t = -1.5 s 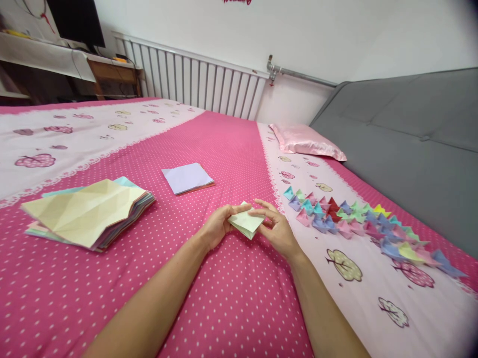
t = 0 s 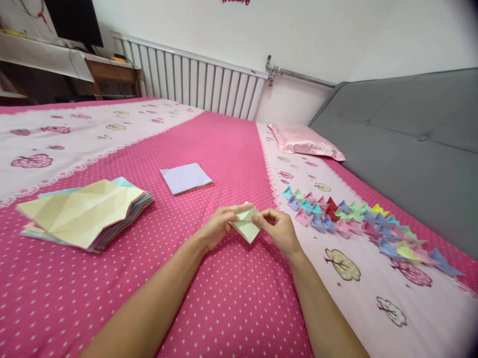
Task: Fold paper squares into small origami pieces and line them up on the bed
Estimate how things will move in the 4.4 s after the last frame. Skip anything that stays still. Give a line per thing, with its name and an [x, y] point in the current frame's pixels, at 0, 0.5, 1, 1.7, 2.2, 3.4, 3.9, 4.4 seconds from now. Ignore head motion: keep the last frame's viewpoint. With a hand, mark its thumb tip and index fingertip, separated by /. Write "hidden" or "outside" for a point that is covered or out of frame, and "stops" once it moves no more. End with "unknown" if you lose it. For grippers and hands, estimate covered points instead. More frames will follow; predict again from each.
pale green folded origami paper: [247, 223] [252, 216] [245, 225] [245, 226] [245, 226] [245, 223] [248, 219] [248, 209]
left hand: [241, 219]/[253, 206] [248, 219]/[248, 210] [235, 220]/[236, 223] [231, 217]/[232, 220] [240, 222]/[242, 221] [231, 219]/[234, 217] [249, 218]/[250, 217] [247, 211]/[251, 209]
right hand: [256, 217]/[256, 221] [260, 213]/[260, 215] [252, 222]/[254, 229] [255, 224]/[257, 226] [248, 223]/[247, 222] [250, 219]/[253, 215] [253, 216]/[253, 208] [246, 217]/[247, 212]

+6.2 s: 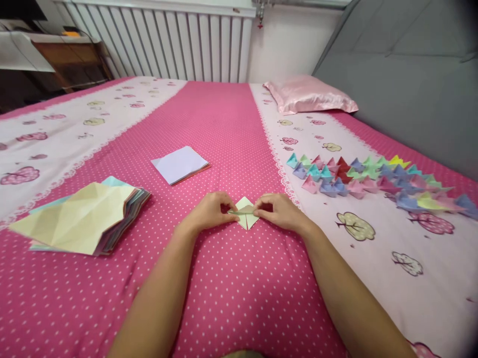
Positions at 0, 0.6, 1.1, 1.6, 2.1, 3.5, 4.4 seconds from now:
pale green folded origami paper: [245, 213] [246, 212] [244, 213] [245, 211] [244, 209] [236, 206] [241, 207]
left hand: [239, 218]/[237, 213] [233, 209]/[229, 212] [228, 211]/[231, 207] [228, 212]/[230, 208] [241, 207]/[240, 202] [241, 195]/[245, 200] [246, 196]/[247, 204]
right hand: [257, 212]/[254, 213] [255, 208]/[260, 210] [250, 211]/[257, 205] [263, 206]/[258, 207] [247, 203]/[247, 194] [245, 198]/[246, 200] [252, 192]/[257, 185]

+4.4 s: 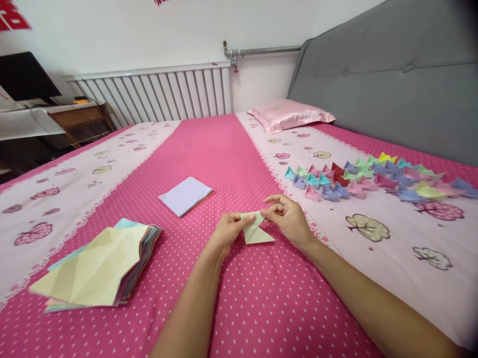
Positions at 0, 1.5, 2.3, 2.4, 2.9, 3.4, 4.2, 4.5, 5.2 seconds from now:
pale green folded origami paper: [255, 228] [255, 209] [247, 209] [246, 209] [250, 209] [248, 206] [250, 212] [248, 207] [252, 209]
left hand: [257, 216]/[260, 224] [258, 216]/[259, 213] [257, 215]/[253, 208] [257, 216]/[254, 205] [258, 214]/[258, 212] [256, 213]/[254, 208] [258, 219]/[258, 214] [255, 214]/[253, 211] [250, 210]/[253, 212]
right hand: [262, 211]/[265, 203] [266, 207]/[263, 207] [262, 215]/[255, 212] [262, 214]/[255, 213] [262, 212]/[258, 204] [266, 205]/[263, 205] [264, 210]/[261, 208] [265, 208]/[262, 206] [262, 214]/[257, 208]

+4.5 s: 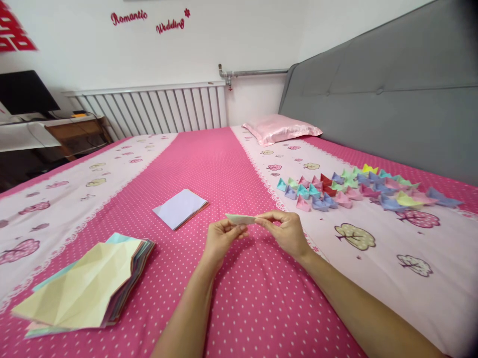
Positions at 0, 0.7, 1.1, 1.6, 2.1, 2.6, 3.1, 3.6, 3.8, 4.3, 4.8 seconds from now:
pale green folded origami paper: [241, 220] [246, 221] [249, 221] [258, 225] [261, 220] [251, 225] [249, 225] [249, 223] [250, 225] stops
left hand: [248, 226]/[247, 223] [243, 222]/[246, 224] [244, 224]/[247, 228] [246, 226]/[249, 214] [260, 232]/[259, 217] [244, 232]/[249, 212] [246, 226]/[237, 204] [247, 225]/[246, 217] [247, 225]/[244, 216] [245, 227]/[249, 217] [246, 228]/[249, 216]
right hand: [258, 220]/[255, 218] [254, 226]/[250, 220] [256, 224]/[248, 216] [260, 223]/[253, 214] [264, 223]/[255, 216] [262, 226]/[246, 211] [257, 224]/[252, 233] [256, 224]/[251, 227] [256, 224]/[250, 217] [259, 224]/[252, 211] [264, 223]/[253, 217]

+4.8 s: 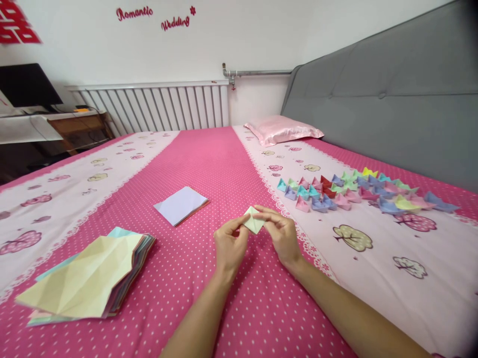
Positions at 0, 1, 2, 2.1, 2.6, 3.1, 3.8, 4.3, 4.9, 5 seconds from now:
pale green folded origami paper: [253, 221] [247, 224] [257, 229] [257, 229] [257, 239] [244, 228] [246, 228] [250, 225] stops
left hand: [245, 226]/[249, 215] [247, 220]/[250, 226] [267, 238]/[263, 235] [267, 239]/[263, 235] [259, 229]/[262, 236] [245, 222]/[247, 226] [245, 223]/[248, 225] [246, 225]/[253, 221] [253, 233]/[260, 221] [255, 230]/[262, 220]
right hand: [263, 221]/[253, 215] [252, 221]/[249, 224] [258, 216]/[257, 221] [257, 216]/[256, 221] [253, 222]/[251, 226] [257, 241]/[244, 230] [252, 241]/[243, 229] [254, 227]/[249, 223] [252, 226]/[252, 226] [253, 226]/[253, 227]

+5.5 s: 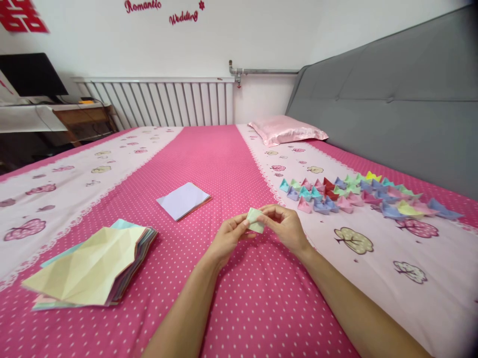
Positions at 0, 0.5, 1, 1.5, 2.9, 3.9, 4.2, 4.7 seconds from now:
pale green folded origami paper: [255, 221] [257, 223] [256, 226] [252, 221] [253, 228] [250, 235] [252, 218] [251, 219]
left hand: [255, 220]/[261, 216] [257, 222]/[264, 220] [252, 220]/[258, 229] [248, 216]/[255, 224] [256, 223]/[253, 219] [254, 222]/[254, 222] [258, 227]/[252, 220] [252, 222]/[251, 227]
right hand: [260, 217]/[260, 216] [259, 217]/[266, 214] [256, 220]/[254, 216] [258, 217]/[258, 215] [257, 220]/[251, 214] [254, 228]/[252, 223] [256, 220]/[252, 216] [255, 220]/[255, 219]

